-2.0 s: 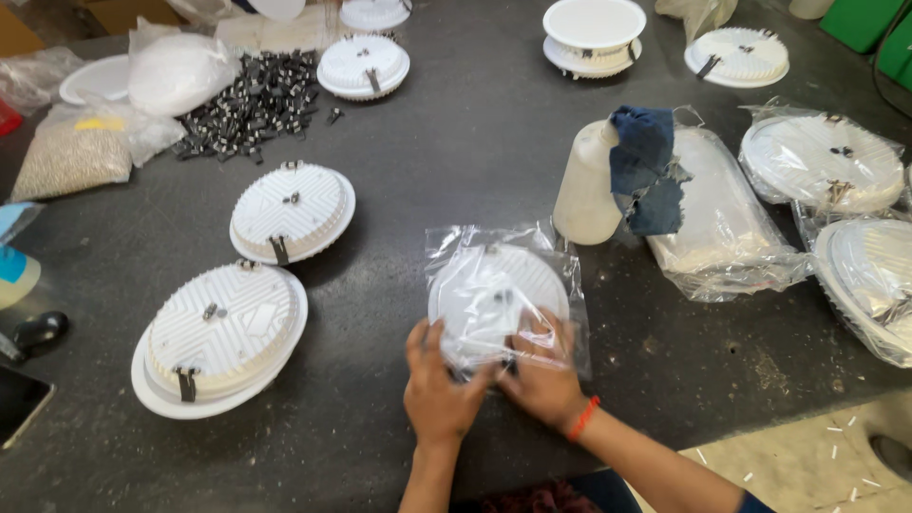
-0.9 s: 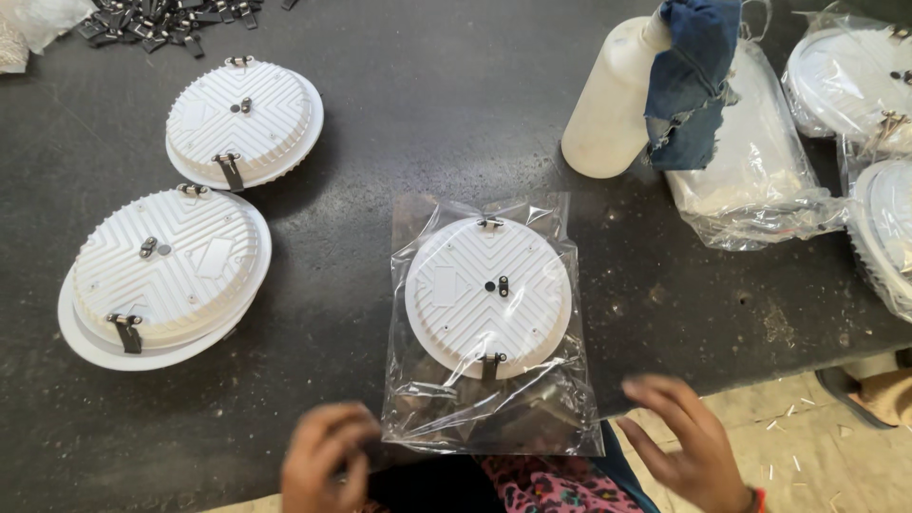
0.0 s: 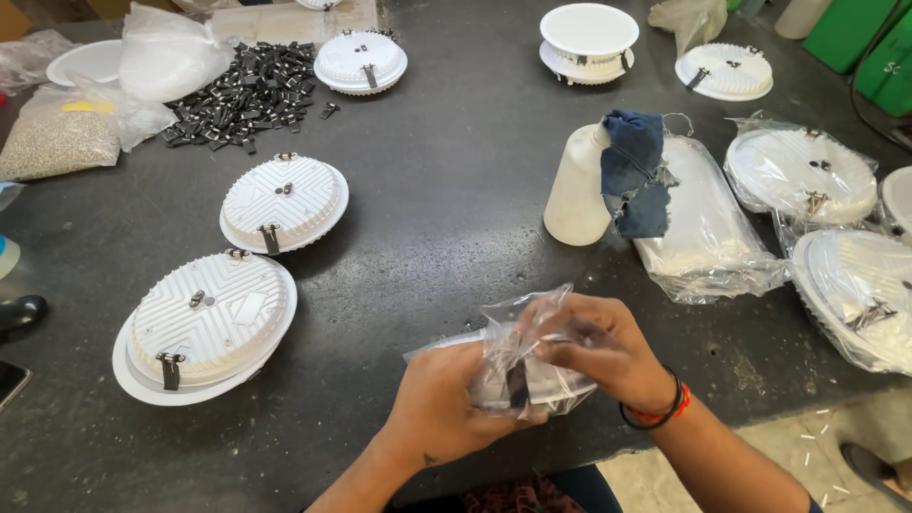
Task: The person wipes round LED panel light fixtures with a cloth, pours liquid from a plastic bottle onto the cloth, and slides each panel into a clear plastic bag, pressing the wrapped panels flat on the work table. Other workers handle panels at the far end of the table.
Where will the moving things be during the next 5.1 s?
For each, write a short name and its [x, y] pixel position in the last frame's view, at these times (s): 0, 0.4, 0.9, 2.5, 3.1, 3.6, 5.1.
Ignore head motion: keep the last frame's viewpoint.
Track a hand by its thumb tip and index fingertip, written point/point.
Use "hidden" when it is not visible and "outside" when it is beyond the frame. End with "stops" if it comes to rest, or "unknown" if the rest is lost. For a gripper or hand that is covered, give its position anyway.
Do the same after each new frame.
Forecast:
round white LED panel: [499, 370] [501, 359] [509, 341] outside outside stops
clear plastic bag: [510, 356] [501, 384] [510, 333] outside outside stops
pack of clear plastic bags: [698, 225] [698, 225] [698, 225] [698, 225] [698, 225] [691, 226] [689, 199]
left hand: [536, 420]/[521, 363] [502, 379]/[514, 342] [499, 345]/[494, 337] [506, 404]/[504, 390] [509, 417]/[507, 400] [513, 417]/[511, 399] [681, 302]/[655, 252]
right hand: [550, 352]/[538, 343] [549, 406]/[555, 385] [514, 343]/[511, 320] [897, 204]/[905, 184] [712, 320]/[704, 289] [686, 294]/[706, 269] [665, 244]/[655, 232]

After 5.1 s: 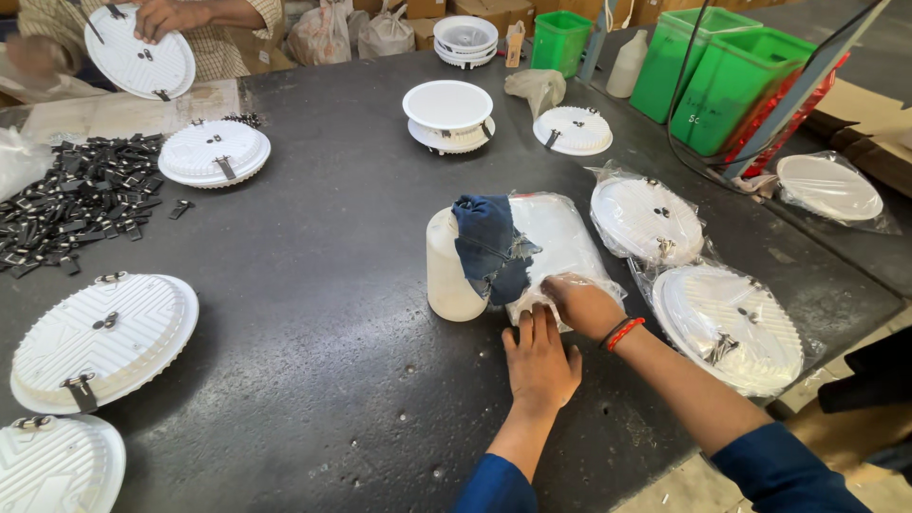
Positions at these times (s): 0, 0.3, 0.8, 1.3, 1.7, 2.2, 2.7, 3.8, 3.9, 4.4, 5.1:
clear plastic bag: hidden hidden hidden hidden [539, 352] [449, 464] outside [337, 464] [339, 469] [313, 459] [335, 486]
spare clear plastic bags: hidden hidden hidden hidden hidden [437, 492] outside outside stops
pack of clear plastic bags: [559, 256] [556, 253] [556, 263] [555, 271] [553, 291] [528, 304] stops
left hand: [577, 351]/[545, 306] [572, 352]/[546, 302] [575, 356]/[535, 304] [560, 360]/[534, 313] [554, 351]/[517, 306] [497, 435]/[487, 384] outside [391, 411]/[386, 401] [390, 413]/[387, 405] [380, 427]/[370, 416] [386, 434]/[385, 447]
right hand: [551, 297]/[541, 286] [544, 287]/[539, 278] [541, 303]/[537, 294] [543, 326]/[538, 312] [526, 439]/[520, 420] [496, 369]/[483, 368] [420, 416]/[415, 424] [420, 409]/[420, 402] [413, 425]/[416, 413] [414, 454]/[417, 465] [430, 438]/[430, 448]

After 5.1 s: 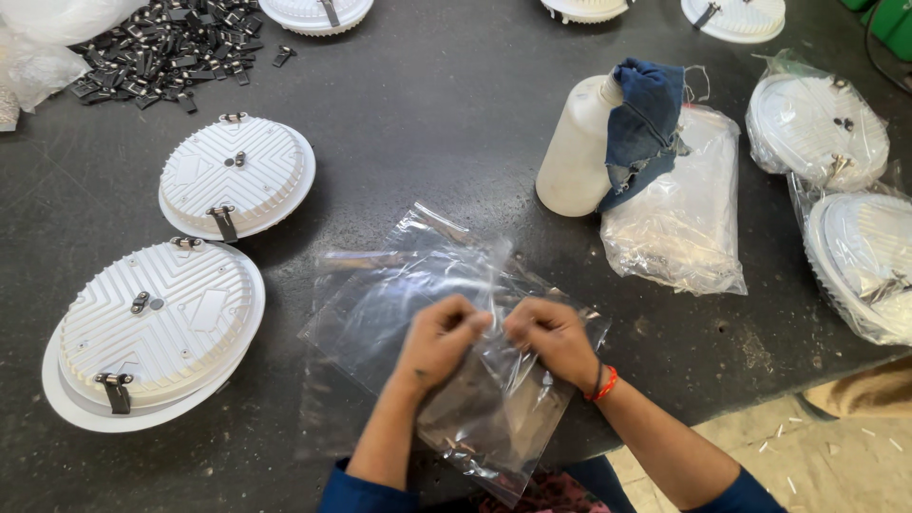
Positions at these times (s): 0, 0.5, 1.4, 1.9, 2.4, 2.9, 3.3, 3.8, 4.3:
round white LED panel: [237, 175] [237, 175] [305, 194] [657, 294] [594, 407] [491, 377] [445, 316] [442, 279] [429, 211]
clear plastic bag: [428, 349] [445, 337] [443, 350] [415, 347] [422, 344] [466, 337] [450, 315] [445, 254] [434, 195]
left hand: [480, 314]/[477, 325] [510, 329]/[510, 293] [517, 328]/[512, 313] [505, 282]/[500, 266] [510, 285]/[506, 288] [573, 382]/[575, 377] [513, 432]/[515, 431] [394, 333]/[379, 307] [400, 327]/[371, 301]
right hand: [518, 325]/[516, 334] [544, 271]/[551, 277] [372, 208]/[342, 189] [709, 335]/[710, 329] [628, 440]/[621, 429] [556, 424]/[530, 408] [476, 383]/[450, 336] [455, 338]/[466, 303] [430, 261]/[440, 227]

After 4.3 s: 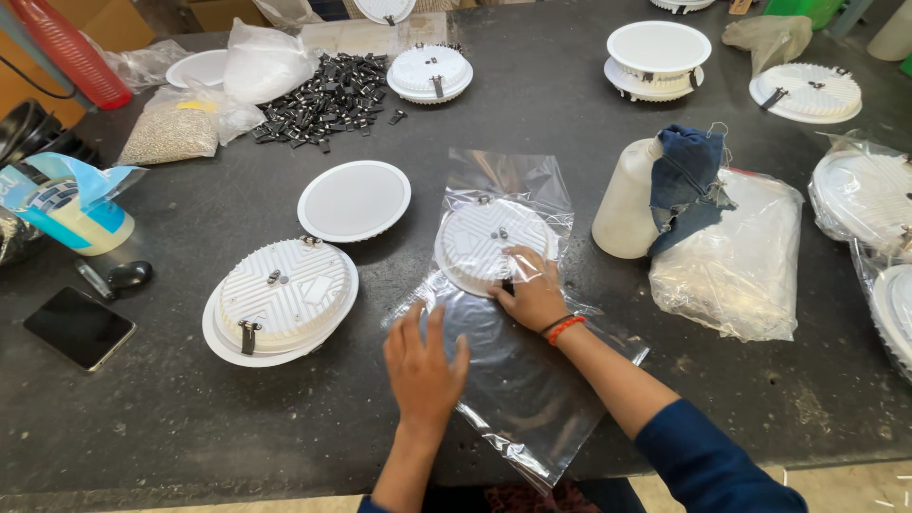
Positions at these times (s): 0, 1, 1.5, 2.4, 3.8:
round white LED panel: [496, 247] [472, 284] [468, 297] [494, 329] [480, 309]
clear plastic bag: [502, 235] [464, 304] [464, 322] [498, 294] [480, 305]
left hand: [457, 340]/[437, 312] [424, 406]/[422, 383] [410, 430]/[416, 414] [462, 402]/[487, 278] [468, 300]/[465, 283]
right hand: [491, 292]/[503, 264] [487, 341]/[494, 310] [549, 462]/[541, 416] [537, 286]/[538, 280] [488, 323]/[486, 294]

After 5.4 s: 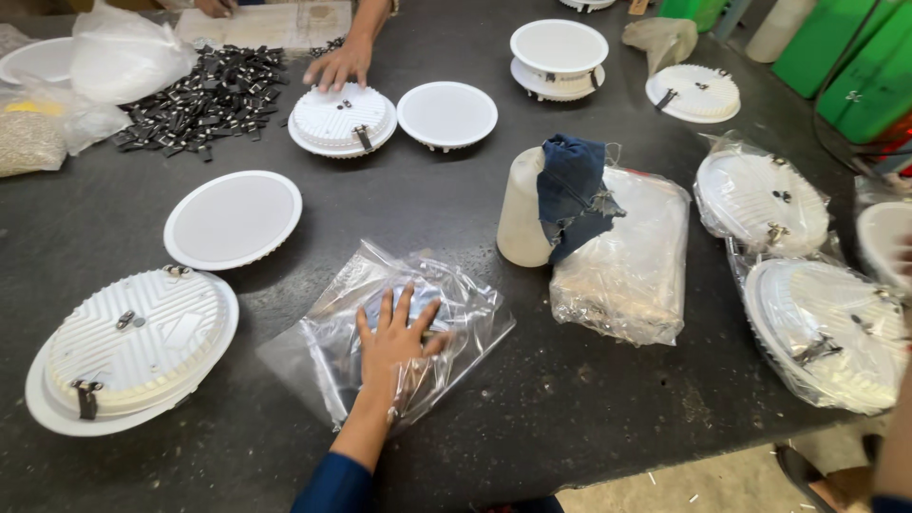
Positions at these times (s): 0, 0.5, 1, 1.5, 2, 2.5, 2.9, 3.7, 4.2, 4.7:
round white LED panel: [232, 219] [232, 219] [232, 219] [232, 219] [232, 219] [232, 219] [232, 219] [232, 219] [241, 218] [459, 240]
clear plastic bag: [886, 231] hidden hidden hidden hidden hidden hidden hidden hidden [869, 238]
clear plastic bag: [399, 335] [404, 334] [408, 358] [413, 351] [414, 363] [408, 345] [381, 363] [389, 384] [368, 373] [362, 382]
left hand: [450, 335]/[437, 303] [427, 326]/[407, 282] [429, 355]/[415, 314] [378, 303]/[380, 305] [414, 339]/[408, 327] [384, 328]/[390, 327] [422, 351]/[414, 361] [460, 361]/[463, 350] [463, 367]/[462, 355] [438, 346]/[443, 324]
right hand: [878, 255]/[875, 229] [440, 423]/[445, 359] [471, 405]/[472, 361] [459, 344]/[454, 321] [440, 357]/[444, 368] [463, 347]/[474, 360] [458, 354]/[476, 369] [397, 275]/[403, 254] [293, 244]/[258, 220] [548, 225]/[545, 194]

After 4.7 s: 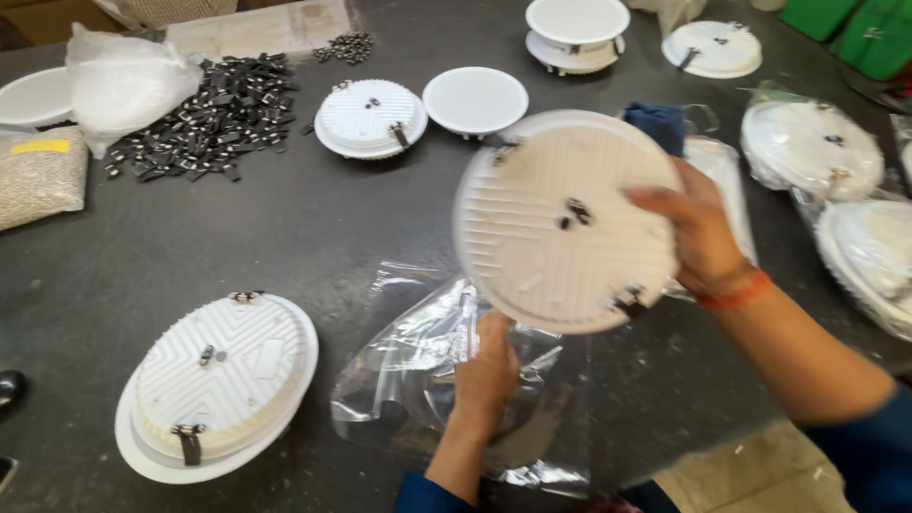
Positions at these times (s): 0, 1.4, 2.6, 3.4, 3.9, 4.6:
round white LED panel: [570, 221] [562, 423] [558, 359] [463, 303] [425, 311] [423, 329]
clear plastic bag: [442, 385] [499, 358] [515, 340] [458, 332] [420, 333] [420, 356]
left hand: [509, 338]/[510, 315] [593, 393]/[594, 388] [487, 411]/[481, 420] [462, 434]/[459, 429] [429, 437]/[425, 435] [401, 490]/[405, 466]
right hand: [636, 196]/[619, 165] [600, 379]/[582, 348] [600, 336]/[589, 325] [472, 373]/[464, 319] [410, 378]/[415, 320] [525, 443]/[510, 394]

